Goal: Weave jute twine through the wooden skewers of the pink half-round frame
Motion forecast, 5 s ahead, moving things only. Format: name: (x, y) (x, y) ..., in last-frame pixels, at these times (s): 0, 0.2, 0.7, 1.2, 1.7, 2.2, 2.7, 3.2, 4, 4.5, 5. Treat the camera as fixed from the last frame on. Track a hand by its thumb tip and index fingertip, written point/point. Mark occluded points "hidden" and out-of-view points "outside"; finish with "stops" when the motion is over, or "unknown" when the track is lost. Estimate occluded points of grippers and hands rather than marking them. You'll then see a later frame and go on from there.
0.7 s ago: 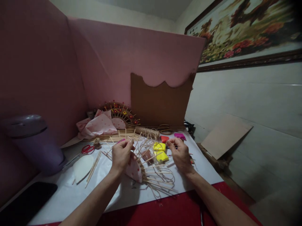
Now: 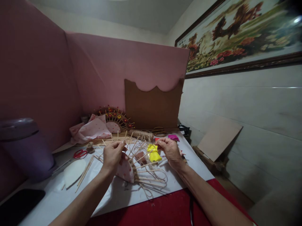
pink half-round frame with wooden skewers: (126, 168) (126, 169) (126, 170) (125, 172) (124, 176) (127, 177) (127, 173) (126, 169) (120, 161) stops
jute twine strand: (145, 161) (145, 161) (146, 163) (145, 164) (146, 168) (147, 168) (146, 165) (145, 163) (142, 169) (139, 169) (139, 168)
left hand: (128, 140)/(126, 146) (128, 141)/(126, 146) (127, 141)/(126, 147) (125, 142)/(127, 151) (125, 144)/(129, 152) (126, 145)/(130, 153) (125, 143)/(127, 153) (125, 142)/(127, 150) (116, 138)/(118, 141) stops
right hand: (158, 141)/(157, 143) (158, 141)/(157, 143) (161, 144)/(159, 144) (157, 144)/(157, 143) (156, 146)/(157, 145) (156, 147)/(158, 146) (160, 141)/(162, 147) (156, 143)/(158, 147) (154, 145)/(149, 155) (146, 160)/(145, 161) (149, 154)/(150, 156)

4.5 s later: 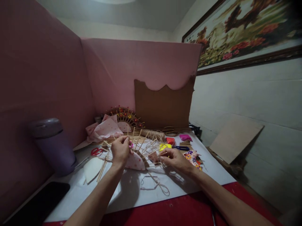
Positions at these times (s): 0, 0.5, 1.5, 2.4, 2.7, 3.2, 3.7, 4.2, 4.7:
pink half-round frame with wooden skewers: (134, 159) (134, 159) (135, 160) (136, 160) (137, 161) (138, 162) (138, 163) (140, 163) (128, 158)
jute twine strand: (154, 167) (154, 166) (155, 165) (156, 166) (154, 168) (153, 174) (155, 170) (156, 168) (161, 158)
left hand: (130, 137)/(132, 141) (130, 138)/(132, 142) (130, 136)/(132, 143) (132, 137)/(133, 143) (133, 137)/(135, 144) (133, 138)/(136, 146) (134, 139)/(137, 143) (133, 143)/(135, 140) (158, 156)/(157, 161)
right hand: (161, 158)/(159, 159) (163, 153)/(164, 155) (165, 151)/(165, 151) (163, 141)/(161, 137) (146, 146)/(147, 131) (147, 143)/(146, 128) (150, 141)/(153, 129) (156, 141)/(156, 144) (158, 141)/(158, 145)

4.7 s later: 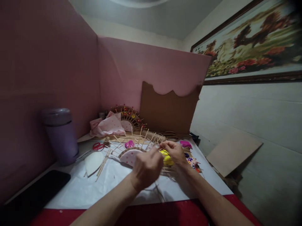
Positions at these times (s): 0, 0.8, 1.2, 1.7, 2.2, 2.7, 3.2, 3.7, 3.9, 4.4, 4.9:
pink half-round frame with wooden skewers: (131, 156) (138, 155) (139, 155) (137, 157) stops
jute twine strand: (163, 160) (168, 159) (170, 159) (169, 161) (170, 162) (170, 161) (171, 163) stops
left hand: (161, 158)/(159, 162) (169, 178)/(170, 180) (166, 176)/(167, 180) (163, 170)/(164, 173) (168, 184)/(168, 188) (171, 191)/(165, 192) (168, 183)/(164, 187) (169, 182)/(165, 185) (165, 177)/(165, 178) (166, 173)/(168, 177) (168, 170)/(167, 175)
right hand: (161, 143)/(161, 147) (169, 143)/(167, 145) (168, 143)/(167, 146) (167, 144)/(166, 147) stops

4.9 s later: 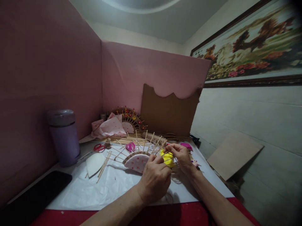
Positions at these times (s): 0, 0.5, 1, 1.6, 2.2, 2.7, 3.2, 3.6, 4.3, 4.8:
pink half-round frame with wooden skewers: (139, 160) (139, 160) (139, 160) (139, 160) (140, 160) (136, 160) (136, 159) (134, 160) (132, 159) (131, 158)
jute twine strand: (173, 167) (172, 167) (172, 169) (173, 168) (174, 168) (166, 171) (166, 172) (165, 173) (158, 170) (157, 169)
left hand: (170, 172)/(169, 177) (165, 170)/(167, 173) (169, 169)/(167, 176) (169, 171)/(172, 175) (172, 172)/(168, 179) (159, 157)/(161, 158) (155, 153)/(156, 153) (156, 154)/(153, 152) (145, 148)/(145, 149) (144, 146)/(144, 147)
right hand: (167, 147)/(166, 150) (167, 146)/(166, 150) (167, 146)/(166, 150) (167, 147)/(166, 150) (167, 146)/(167, 150) (166, 146)/(165, 150) (169, 143)/(165, 144) (168, 144)/(165, 144) (163, 151)/(163, 151) (162, 150)/(163, 152)

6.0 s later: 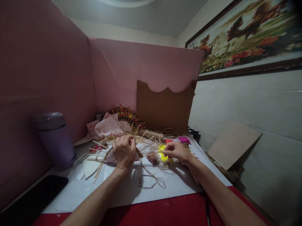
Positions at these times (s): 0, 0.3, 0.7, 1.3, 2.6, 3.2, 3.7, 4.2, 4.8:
right hand: (162, 153)/(165, 154) (162, 157)/(166, 156) (163, 155)/(166, 155) (162, 158)/(165, 160) (163, 159)/(164, 160) (163, 147)/(167, 152) (173, 136)/(173, 135) (157, 141)/(155, 141) (146, 140)/(146, 140)

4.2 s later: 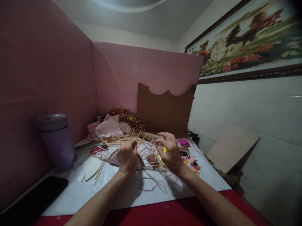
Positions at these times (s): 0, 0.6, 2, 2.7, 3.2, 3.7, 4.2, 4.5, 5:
floral hot glue gun: (191, 163) (191, 163) (191, 163) (191, 163) (191, 163) (191, 163) (190, 163) (197, 158) (151, 144)
right hand: (158, 144)/(155, 144) (147, 142)/(146, 143) (147, 144)/(147, 146) (147, 144)/(147, 146) (148, 142)/(147, 144) (186, 140)/(183, 142) (189, 175)/(190, 162) (199, 166)/(198, 158) (152, 157)/(159, 167)

